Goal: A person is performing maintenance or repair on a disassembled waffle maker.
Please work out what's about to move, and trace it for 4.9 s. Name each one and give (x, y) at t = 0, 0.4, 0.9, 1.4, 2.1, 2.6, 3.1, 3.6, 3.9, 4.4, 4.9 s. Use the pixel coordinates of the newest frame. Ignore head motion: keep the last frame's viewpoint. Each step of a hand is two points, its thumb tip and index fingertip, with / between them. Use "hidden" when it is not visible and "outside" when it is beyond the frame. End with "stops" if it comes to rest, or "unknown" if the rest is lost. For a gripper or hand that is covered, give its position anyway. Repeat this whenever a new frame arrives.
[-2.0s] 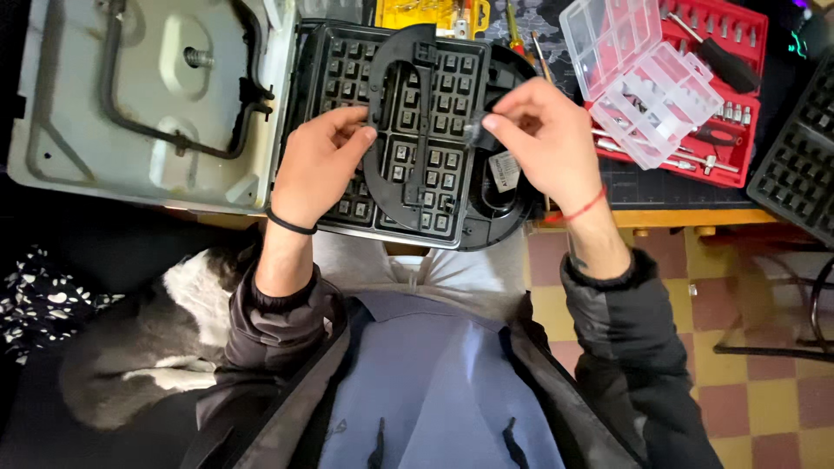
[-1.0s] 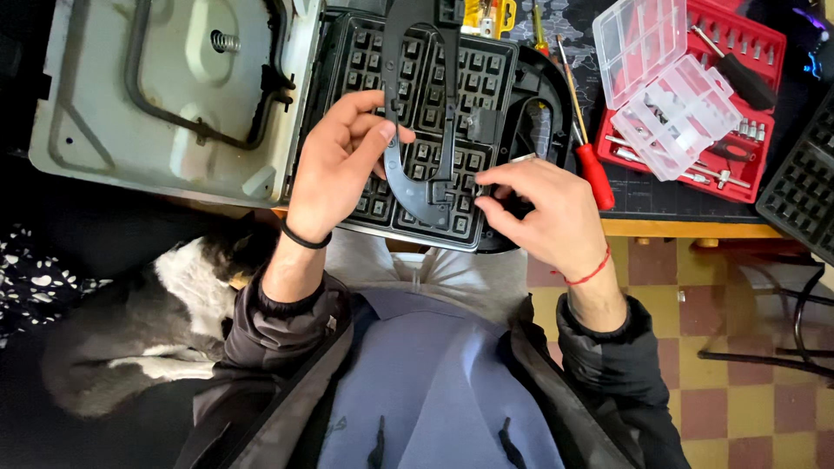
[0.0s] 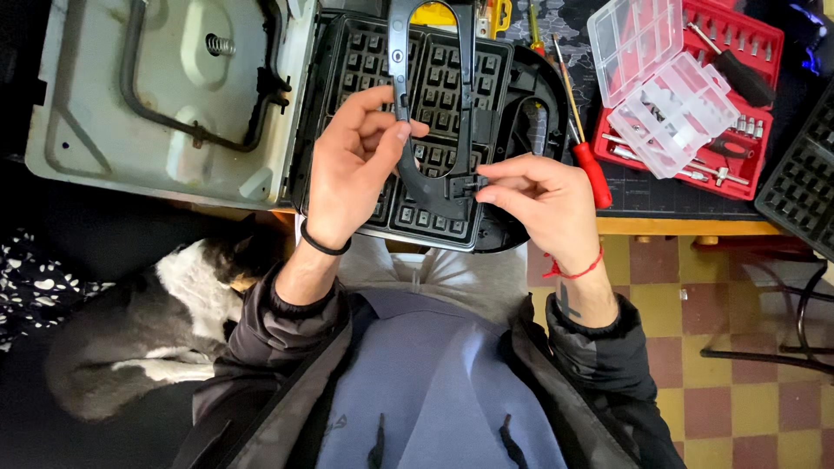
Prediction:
black plastic handle cover: (425, 107) (429, 104) (445, 104) (446, 103) (514, 126) (526, 133) (536, 126) (544, 135) stops
small black plastic latch: (474, 184) (472, 188) (474, 190) (485, 186) hidden hidden hidden hidden (497, 206) (496, 208) hidden
left hand: (402, 128)/(396, 97) (408, 128)/(403, 96) (421, 128)/(414, 98) (428, 123)/(417, 99) (515, 139)/(506, 102) (541, 143)/(526, 101) (558, 146)/(536, 108) (520, 158)/(525, 145) (488, 212)/(499, 196) (486, 204)/(490, 204) (497, 247)/(499, 204)
right hand: (480, 193)/(483, 172) (491, 188)/(493, 171) (484, 192)/(493, 184) (482, 206)/(498, 179) (477, 239)/(505, 196) (483, 233)/(503, 199) (511, 225)/(552, 151) (520, 219)/(565, 146) (523, 224)/(566, 148) (521, 227)/(565, 146) (524, 230)/(577, 148)

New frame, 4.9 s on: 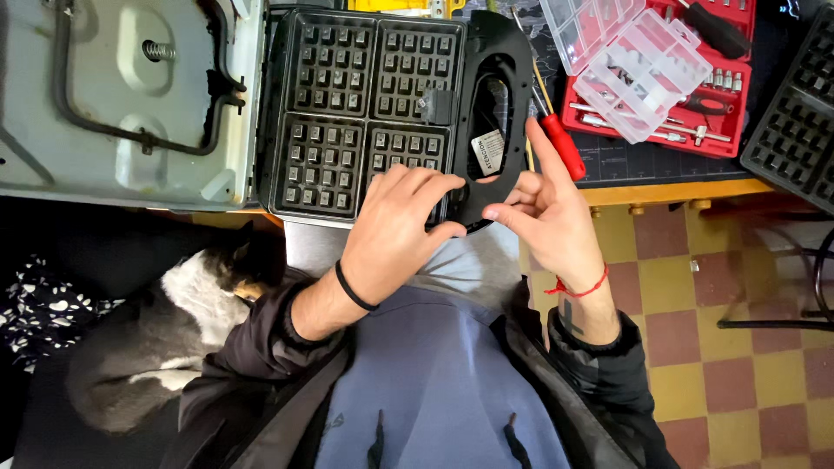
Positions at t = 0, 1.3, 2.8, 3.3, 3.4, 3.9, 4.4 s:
black plastic handle cover: (495, 117) (492, 125) (494, 116) (494, 119) (495, 119) (494, 118) (490, 141)
left hand: (462, 230)/(457, 186) (457, 237)/(461, 194) (493, 221)/(484, 189) (498, 215)/(482, 191) (500, 215)/(483, 191) (503, 223)/(485, 188) (438, 214)/(426, 194)
right hand: (488, 210)/(533, 122) (484, 221)/(509, 163) (509, 139)/(531, 99) (514, 128)/(529, 85) (514, 131)/(527, 82) (511, 134)/(528, 85) (443, 120)/(438, 71)

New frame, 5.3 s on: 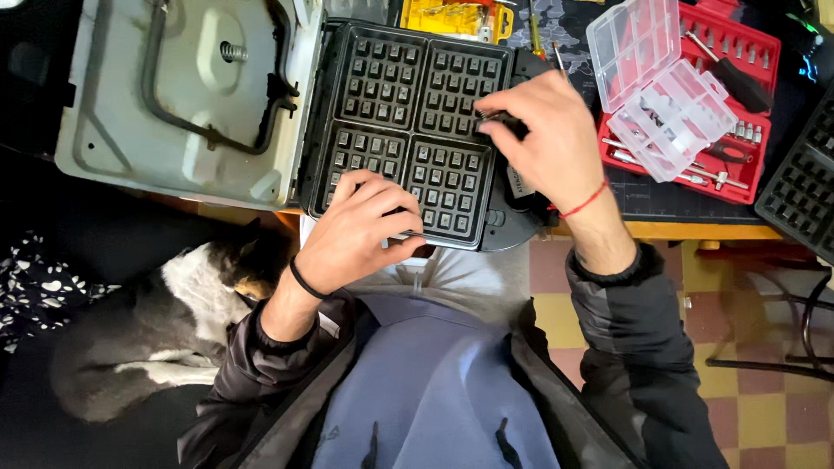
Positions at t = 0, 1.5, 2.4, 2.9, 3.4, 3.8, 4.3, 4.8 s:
small black plastic latch: (498, 122) (657, 155) (659, 123) (646, 122) stops
left hand: (424, 234)/(411, 233) (454, 206)/(457, 202) (460, 183)/(463, 171) (424, 137)/(425, 135) (428, 136)/(427, 140) (472, 241)/(462, 229) (464, 240)/(460, 239) (465, 239)/(469, 232)
right hand: (481, 122)/(482, 106) (673, 168)/(663, 171) (668, 147)/(664, 138) (536, 204)/(546, 180) (519, 221)/(548, 172) (501, 254)/(544, 182) (502, 246)/(535, 190) (502, 246)/(535, 191)

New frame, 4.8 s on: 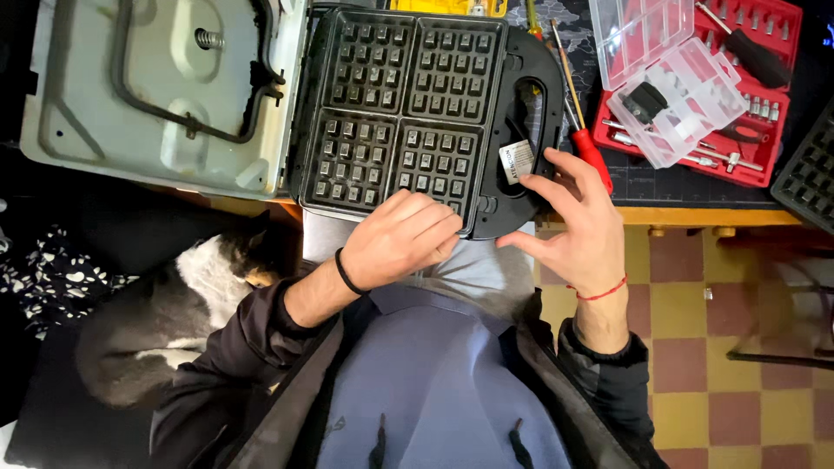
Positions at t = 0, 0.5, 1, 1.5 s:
black waffle plate: (400, 119) (397, 112) (403, 113) (449, 100)
left hand: (453, 228)/(457, 221) (448, 229)/(454, 221) (452, 233)/(454, 225) (376, 188)/(376, 161)
right hand: (492, 235)/(525, 177) (499, 239)/(531, 170) (477, 154)/(471, 127) (536, 159)/(532, 126)

